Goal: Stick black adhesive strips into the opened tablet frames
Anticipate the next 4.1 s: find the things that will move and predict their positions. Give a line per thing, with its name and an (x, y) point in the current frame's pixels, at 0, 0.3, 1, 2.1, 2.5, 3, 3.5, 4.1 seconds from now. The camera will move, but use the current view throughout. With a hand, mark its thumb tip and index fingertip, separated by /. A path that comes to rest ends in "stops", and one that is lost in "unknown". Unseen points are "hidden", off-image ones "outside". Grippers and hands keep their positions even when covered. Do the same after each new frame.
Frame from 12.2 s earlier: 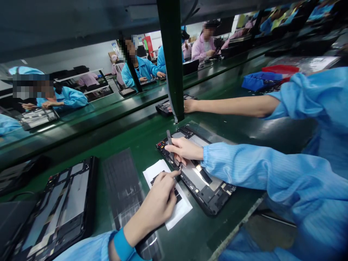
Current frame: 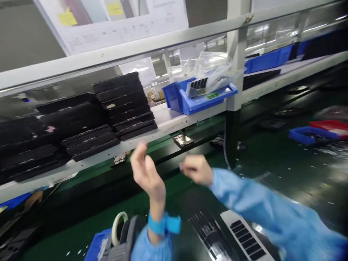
black tweezers: hidden hidden (260, 215) hidden hidden (299, 209) hidden hidden
white sheet of black adhesive strips: (246, 238) (247, 239) (249, 242) (264, 244) stops
clear sheet of black strips: (207, 232) (202, 217) (212, 249) stops
clear plastic film: hidden (287, 209) (287, 209) (284, 213) (281, 215) (286, 213) (287, 213) (286, 208)
left hand: (149, 150)/(146, 140) (227, 232)/(225, 216) (245, 247)/(232, 228) (318, 252)/(309, 236) (283, 229)/(259, 204) (298, 221)/(261, 197) (261, 202)/(243, 186) unknown

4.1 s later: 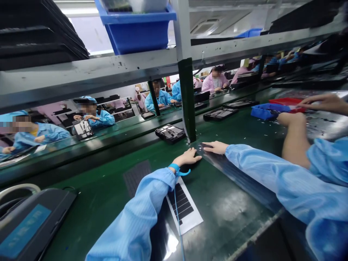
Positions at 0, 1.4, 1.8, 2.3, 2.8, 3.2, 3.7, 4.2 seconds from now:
black tweezers: hidden (193, 168) (240, 188) (177, 220) (178, 209) (186, 169) (183, 170) (183, 170)
white sheet of black adhesive strips: (182, 204) (153, 223) (158, 215) (153, 213) (155, 213) (157, 213) stops
opened tablet frame: (170, 133) (169, 164) (186, 185) stops
clear plastic film: (234, 173) (212, 168) stops
right hand: (204, 148)/(201, 143) (185, 169)/(190, 184) (214, 191)/(218, 210) (169, 235)/(169, 231) (167, 219)/(172, 220) (175, 171)/(182, 175) (174, 174)/(180, 179) (174, 176)/(180, 179)

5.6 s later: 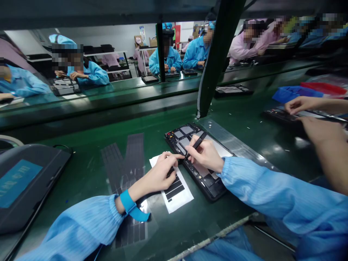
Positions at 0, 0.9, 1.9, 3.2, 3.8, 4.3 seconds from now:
black tweezers: (196, 144) (200, 140) (158, 154) (124, 152) (181, 134) (181, 131)
clear sheet of black strips: (136, 181) (136, 181) (134, 186) (137, 189) (136, 177) (136, 177)
left hand: (171, 173)/(177, 172) (176, 173)/(182, 176) (123, 178)/(127, 161) (122, 174)/(129, 158) (179, 171)/(177, 168) (180, 172)/(178, 173)
right hand: (185, 148)/(193, 152) (190, 141)/(197, 146) (151, 163)/(155, 164) (114, 158)/(119, 158) (176, 140)/(181, 144) (175, 138)/(180, 142)

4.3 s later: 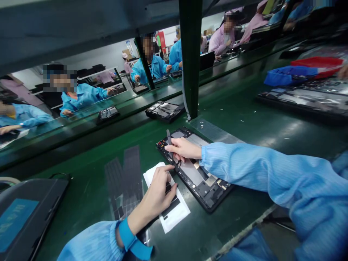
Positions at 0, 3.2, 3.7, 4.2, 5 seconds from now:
black tweezers: (170, 140) (159, 115) hidden hidden (179, 211)
white sheet of black adhesive strips: (166, 197) (169, 195) (169, 195) (169, 195) (173, 195)
opened tablet frame: (165, 110) (137, 124) (141, 125) (201, 158) (183, 180)
left hand: (173, 184)/(171, 186) (124, 135)/(125, 134) (126, 129)/(129, 133) (162, 183)/(164, 184) (172, 214)/(168, 190)
right hand: (165, 148)/(171, 151) (154, 119)/(157, 118) (156, 113)/(157, 117) (229, 147)/(240, 156) (171, 227)/(170, 220)

